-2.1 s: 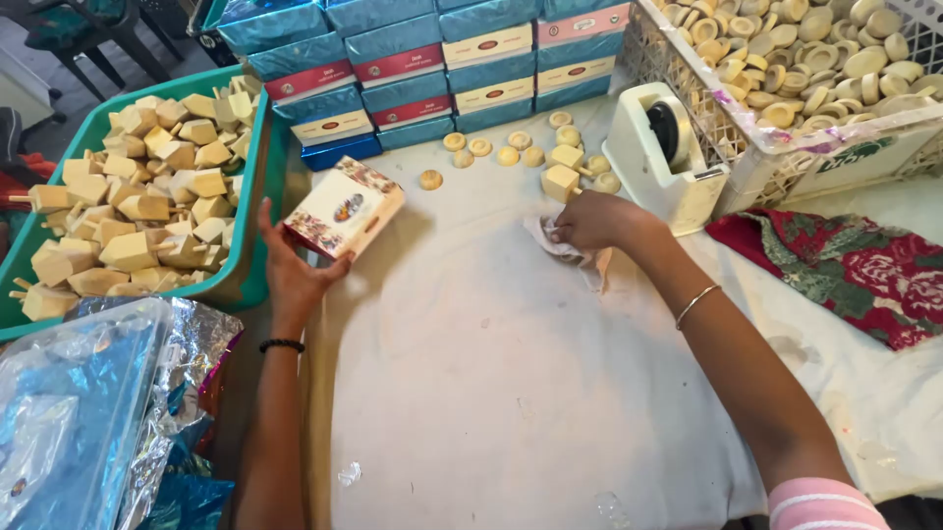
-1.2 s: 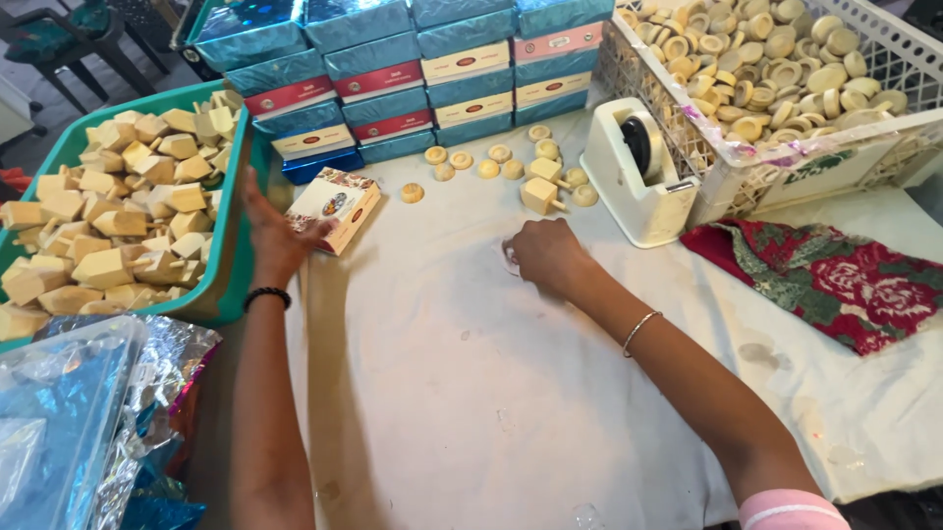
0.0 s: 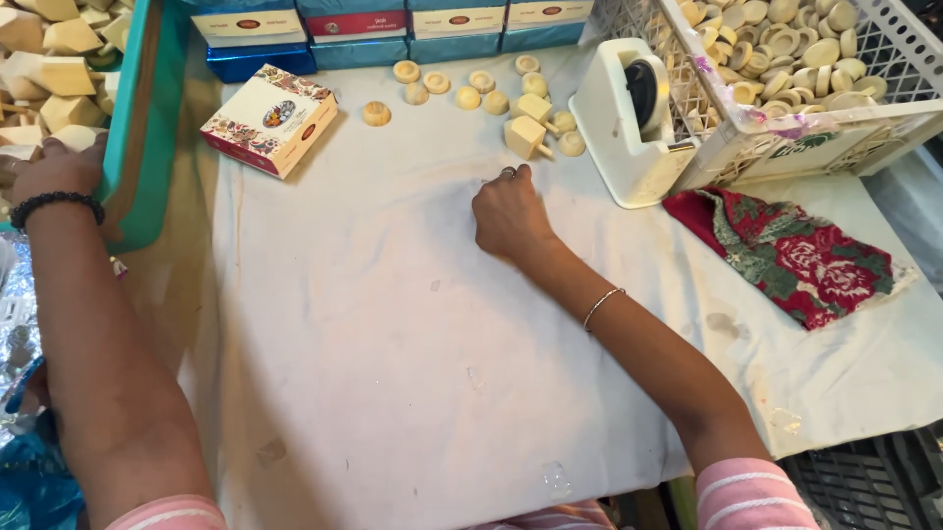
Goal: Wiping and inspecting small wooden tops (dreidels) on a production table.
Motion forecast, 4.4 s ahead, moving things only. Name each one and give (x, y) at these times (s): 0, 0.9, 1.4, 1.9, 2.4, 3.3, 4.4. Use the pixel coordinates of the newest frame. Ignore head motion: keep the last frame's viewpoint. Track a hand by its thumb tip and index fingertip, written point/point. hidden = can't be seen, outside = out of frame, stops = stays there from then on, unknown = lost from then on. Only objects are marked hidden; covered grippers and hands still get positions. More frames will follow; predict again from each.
wooden dreidel: hidden hidden hidden hidden (57, 70) (389, 200) (427, 220)
left hand: (107, 133)/(41, 139) (99, 126)/(71, 126) (90, 140)/(106, 125) (79, 126)/(98, 128) (100, 106)/(24, 67) (364, 209)/(373, 177) (426, 245)/(423, 200)
right hand: (497, 218)/(502, 219) (494, 215)/(503, 214) (495, 214)/(505, 214) (492, 216)/(501, 215) (492, 215)/(500, 213) (494, 213)/(502, 210) (494, 177)/(496, 170)

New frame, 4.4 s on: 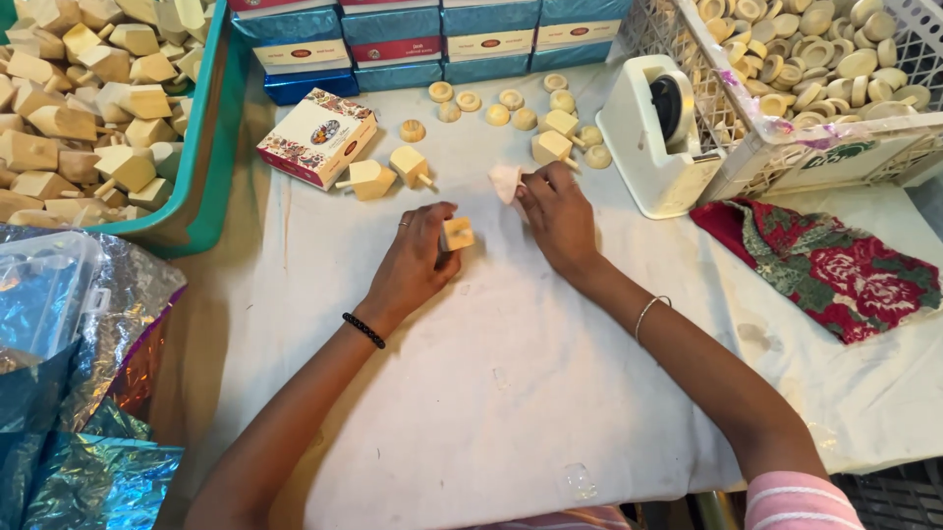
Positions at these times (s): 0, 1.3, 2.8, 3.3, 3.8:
pale pink wiping cloth: (505, 183) (476, 258) (475, 251) stops
left hand: (456, 256)/(453, 213) (440, 229)/(454, 229) (435, 229)/(442, 204) (452, 246)/(451, 219) (451, 244)/(439, 206)
right hand: (520, 193)/(522, 186) (486, 247)/(481, 232) stops

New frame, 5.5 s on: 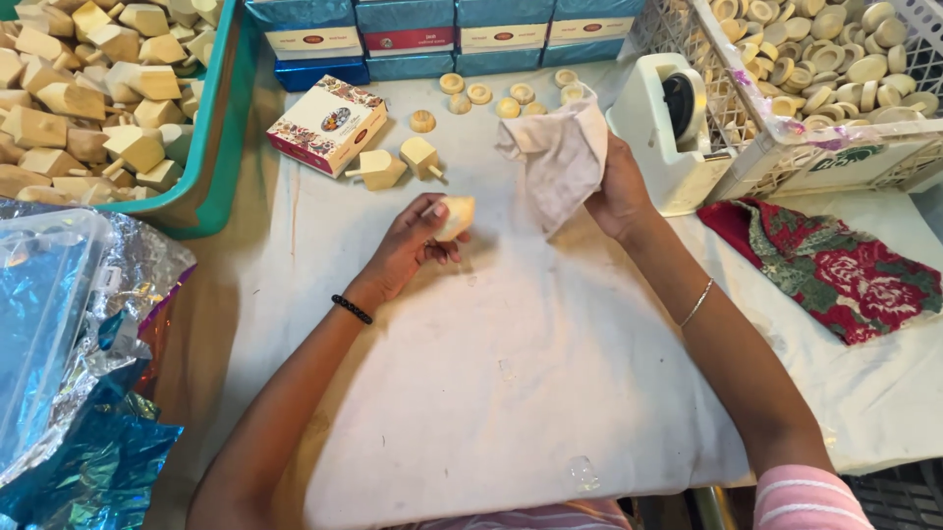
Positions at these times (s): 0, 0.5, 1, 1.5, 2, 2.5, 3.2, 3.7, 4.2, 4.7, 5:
pale pink wiping cloth: (557, 158) (547, 177) (539, 187) (532, 202) (565, 146) (577, 142) (480, 240) (477, 233) (476, 232) (480, 226) (487, 232)
wooden dreidel: (454, 216) (469, 251) (476, 254) (486, 250) (486, 249) (476, 239) hidden hidden hidden hidden hidden
left hand: (439, 206)/(456, 208) (470, 246)/(482, 234) (477, 257)/(489, 233) (492, 261)/(505, 224) (485, 264)/(489, 228) (481, 252)/(486, 218) (471, 225)/(497, 217) (472, 244)/(474, 210) (467, 238)/(471, 216) (459, 218)/(475, 222) (474, 227)/(484, 242)
right hand: (592, 121)/(562, 119) (577, 124)/(586, 132) (555, 143)/(560, 158) (533, 165)/(544, 179) (615, 96)/(610, 117) (631, 94)/(623, 101) (509, 195)/(501, 190) (495, 233)/(484, 207) (495, 214)/(495, 211) (501, 221)/(489, 207) (489, 249)/(478, 217)

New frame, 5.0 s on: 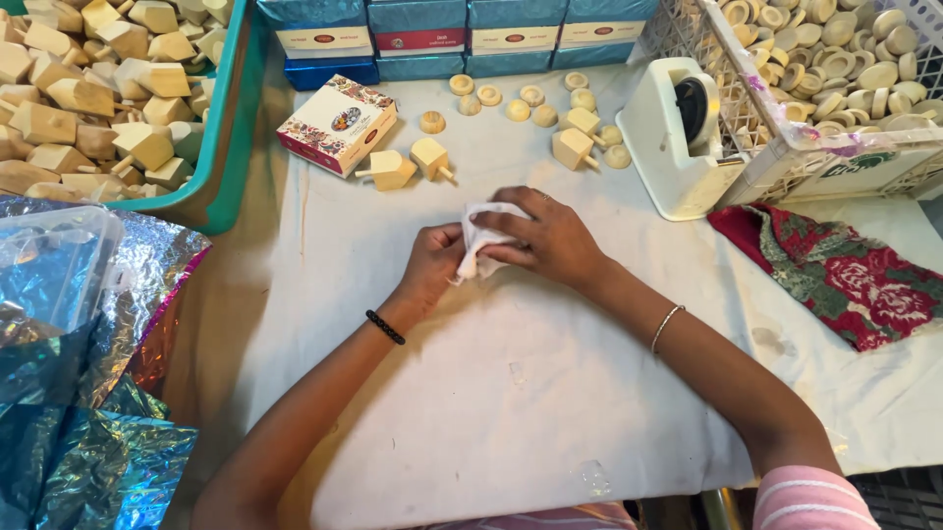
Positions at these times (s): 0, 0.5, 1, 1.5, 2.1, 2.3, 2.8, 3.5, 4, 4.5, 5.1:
pale pink wiping cloth: (486, 236) (504, 236) (495, 242) (491, 250) (498, 238) (500, 235) (521, 215) (494, 245) (500, 236) (496, 248) (508, 236)
left hand: (472, 230)/(483, 245) (486, 244)/(488, 254) (490, 247)/(490, 253) (489, 267)/(487, 265) (482, 247)/(484, 245) (488, 237)/(492, 254) (483, 235)/(489, 238) (481, 252)/(481, 258) (482, 254)/(479, 266) (473, 258)/(483, 245) (489, 252)/(490, 255)
right hand: (488, 253)/(477, 220) (522, 193)/(510, 214) (495, 222)/(486, 214) (495, 223)/(486, 222) (495, 223)/(494, 222) (510, 206)/(500, 220) (550, 184)/(521, 196) (482, 237)/(488, 214) (506, 206)/(493, 211) (500, 213)/(491, 207) (515, 200)/(507, 205)

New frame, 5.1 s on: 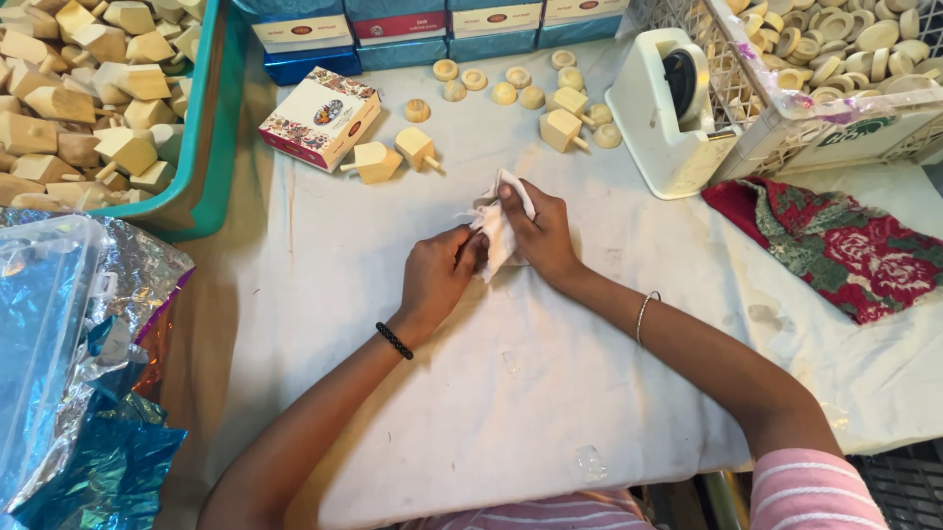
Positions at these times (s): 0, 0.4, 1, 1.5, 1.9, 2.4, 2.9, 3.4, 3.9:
pale pink wiping cloth: (498, 225) (497, 224) (481, 237) (507, 225) (478, 243) (492, 237) (520, 210) (471, 241) (516, 204)
wooden dreidel: hidden hidden hidden (495, 228) (493, 223) (491, 217) (489, 210) stops
left hand: (479, 242)/(481, 245) (469, 245)/(477, 245) (466, 250)/(472, 250) (469, 244)/(479, 231) (469, 244)/(472, 246) (470, 253)/(482, 248) (465, 232)/(479, 218) (466, 259)/(465, 254) (464, 234)/(475, 217)
right hand: (504, 188)/(496, 194) (492, 203)/(490, 203) (476, 223)/(469, 209) (511, 181)/(510, 216) (470, 229)/(467, 213) (491, 197)/(500, 225) (542, 162)/(515, 182) (469, 237)/(467, 220) (538, 163)/(519, 181)

